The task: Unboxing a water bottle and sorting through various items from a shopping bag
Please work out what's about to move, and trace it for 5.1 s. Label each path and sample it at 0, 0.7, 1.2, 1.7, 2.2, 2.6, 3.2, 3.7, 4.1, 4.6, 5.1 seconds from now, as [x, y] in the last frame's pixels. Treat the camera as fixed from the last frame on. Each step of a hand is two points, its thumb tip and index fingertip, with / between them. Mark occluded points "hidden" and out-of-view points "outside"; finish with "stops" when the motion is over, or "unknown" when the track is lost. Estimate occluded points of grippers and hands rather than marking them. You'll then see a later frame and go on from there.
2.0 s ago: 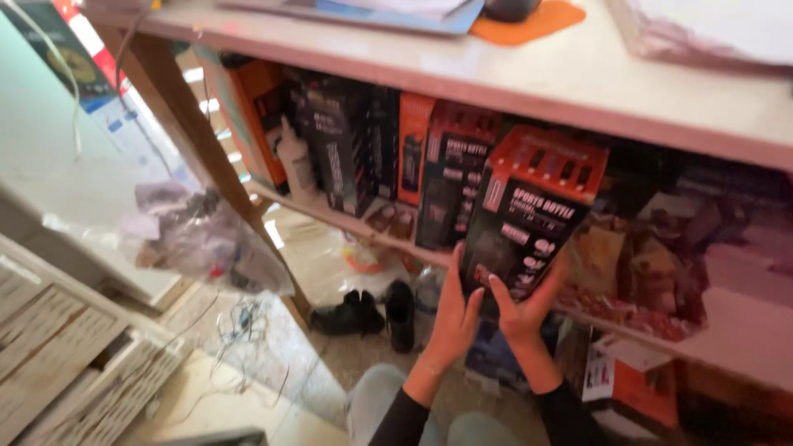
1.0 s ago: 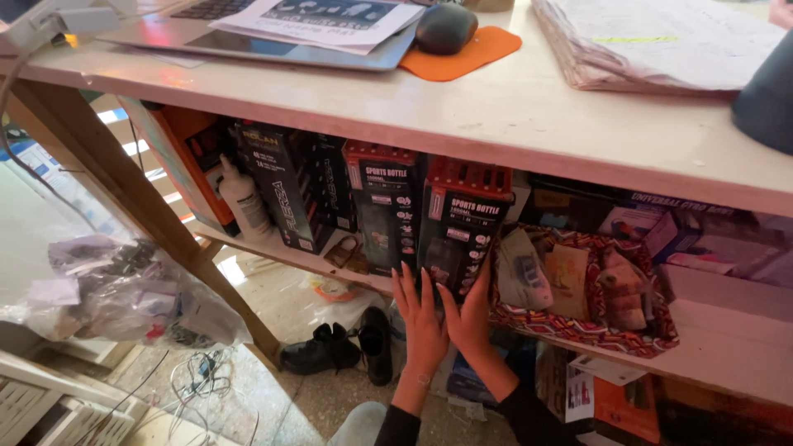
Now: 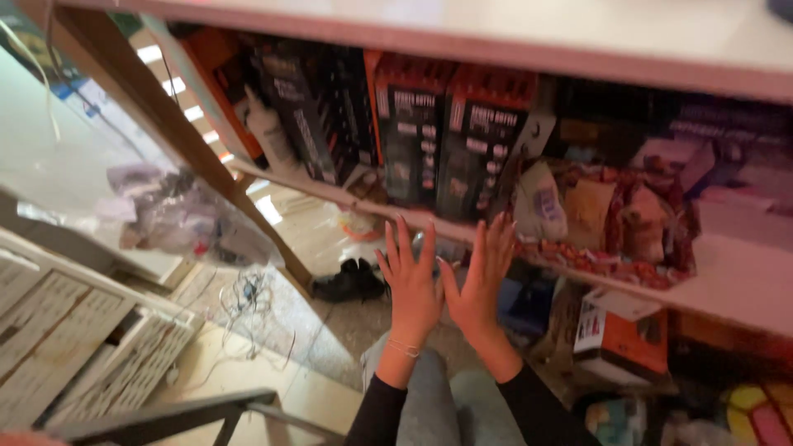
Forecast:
navy insulated bottle with handle: outside outside outside outside outside outside outside [767, 56] [715, 79] [584, 29] [641, 72]
left hand: [446, 264]/[432, 222] [582, 215]/[500, 105] unknown
right hand: [439, 259]/[482, 221] [557, 251]/[585, 155] unknown

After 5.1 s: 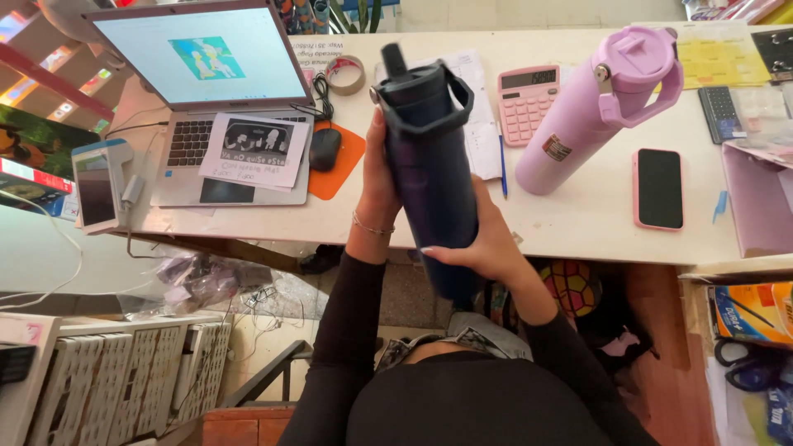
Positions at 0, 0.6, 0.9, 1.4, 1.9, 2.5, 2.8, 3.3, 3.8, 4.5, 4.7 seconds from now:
navy insulated bottle with handle: [431, 180] [430, 152] [454, 166] [474, 163] [495, 171] [477, 162] [478, 159] [481, 156] [481, 148] [667, 168] [680, 149]
left hand: [380, 101]/[416, 94] [380, 109]/[417, 78] [411, 143]/[434, 77] [505, 181]/[442, 108] [523, 220]/[511, 135] [507, 192]/[478, 130] [508, 184]/[481, 125] [477, 155]/[485, 128] [484, 202]/[438, 136] [644, 225]/[625, 147] [644, 200]/[625, 138]
right hand: [431, 253]/[457, 166] [445, 208]/[491, 157] [429, 233]/[477, 166] [448, 195]/[496, 139] [482, 206]/[510, 127] [453, 181]/[543, 117] [452, 191]/[518, 129] [470, 192]/[516, 86] [466, 207]/[510, 168] [598, 202]/[678, 187] [606, 182]/[697, 173]

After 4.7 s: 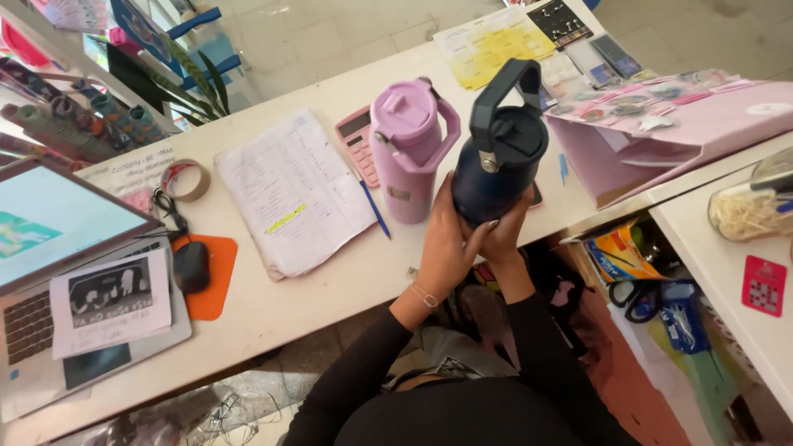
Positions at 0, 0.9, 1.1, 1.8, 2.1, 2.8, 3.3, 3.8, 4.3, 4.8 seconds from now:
navy insulated bottle with handle: [498, 164] [471, 164] [471, 164] hidden hidden hidden hidden hidden hidden hidden
left hand: [489, 221]/[449, 174] [362, 312]/[337, 288] outside outside outside outside outside outside outside outside
right hand: [460, 206]/[525, 171] [343, 285]/[337, 284] outside/[208, 445] outside outside outside outside outside outside outside

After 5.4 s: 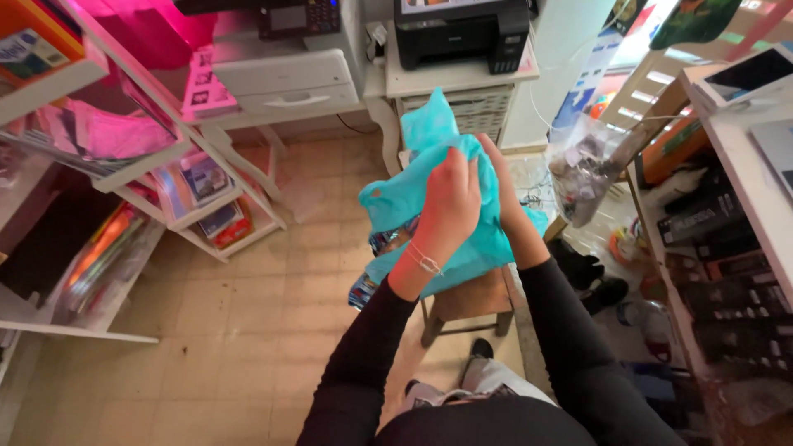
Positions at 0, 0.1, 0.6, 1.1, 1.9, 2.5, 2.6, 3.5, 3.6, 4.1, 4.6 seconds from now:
turquoise plastic bag: [440, 204] [448, 203] [495, 203] [474, 225] [485, 227] [487, 209] [480, 209] [486, 214] [486, 213] [482, 202] [483, 192]
colorful water balloon packet: hidden hidden hidden hidden [436, 296] [437, 249] [433, 243] [446, 227] [447, 228] [418, 240] [441, 243]
left hand: [473, 160]/[467, 173] [493, 158]/[486, 169] [519, 180]/[514, 169] [418, 240]/[415, 229] [445, 196]/[425, 169] [435, 277]/[432, 262] [438, 268]/[436, 256] [450, 228]/[449, 223] [450, 232]/[449, 225] [424, 244]/[422, 230] [436, 259]/[441, 249]
right hand: [488, 153]/[480, 141] [517, 148]/[497, 144] [526, 209]/[534, 182] [535, 215]/[548, 194] [476, 234]/[508, 209] [510, 254]/[516, 219] [493, 264]/[488, 234] [507, 247]/[507, 237] [509, 244]/[510, 234] [525, 244]/[540, 235] [550, 229]/[545, 195]

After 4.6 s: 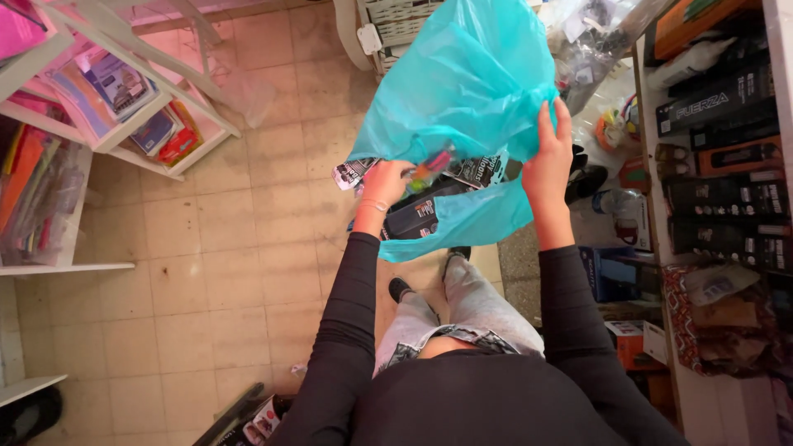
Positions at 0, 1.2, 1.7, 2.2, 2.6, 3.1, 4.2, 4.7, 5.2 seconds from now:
turquoise plastic bag: [465, 124] [451, 149] [452, 140] [452, 140] [452, 140] [467, 135] [471, 161] [478, 149] [484, 144]
colorful water balloon packet: [411, 180] [377, 180] stops
black bottle box with red trim: [419, 216] [418, 221] [430, 212] [450, 195] [481, 164] [435, 175] [392, 211] [436, 207] [426, 204]
left hand: [409, 181]/[415, 169] [400, 259]/[395, 203] [413, 237]/[422, 180] [457, 215]/[454, 148] [432, 223]/[412, 173] [467, 217]/[449, 186] [416, 220]/[417, 191] [420, 236]/[425, 180] [450, 231]/[474, 194]
right hand: [546, 147]/[543, 102] [444, 225]/[455, 175] [453, 205]/[465, 175] [460, 218]/[484, 151] [484, 195]/[532, 135] [447, 203]/[466, 148] [424, 224]/[418, 180] [478, 237]/[476, 183] [508, 218]/[505, 185]

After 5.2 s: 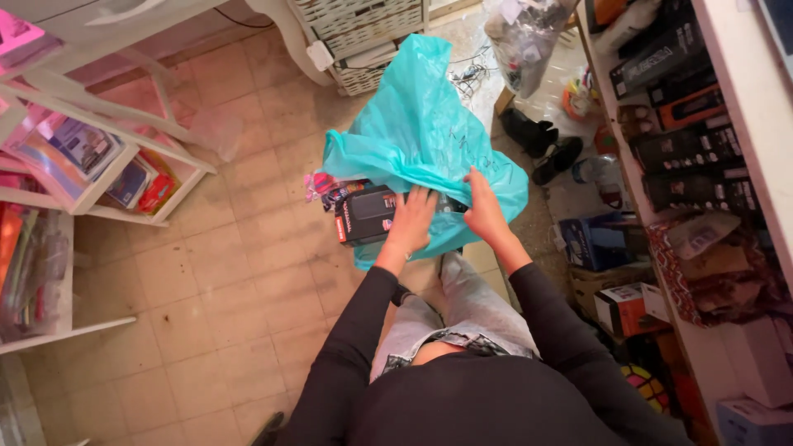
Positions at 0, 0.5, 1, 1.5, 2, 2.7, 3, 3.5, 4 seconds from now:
black bottle box with red trim: [378, 213] [389, 211] [371, 225] [358, 248] [354, 254] [431, 239] [563, 262] outside outside
plastic-wrapped grey bottle: hidden hidden [470, 190] [422, 182] [403, 175] [575, 214] [702, 305] outside outside
left hand: [422, 232]/[437, 191] [460, 206]/[480, 180] [430, 218]/[453, 182] [403, 239]/[388, 186] [396, 234]/[365, 185] [496, 245]/[542, 215] [629, 303]/[700, 303] outside outside
right hand: [474, 209]/[464, 178] [502, 198]/[501, 167] [509, 193]/[494, 173] [479, 203]/[462, 181] [443, 227]/[433, 212] [552, 235]/[604, 181] [639, 312]/[727, 279] outside outside

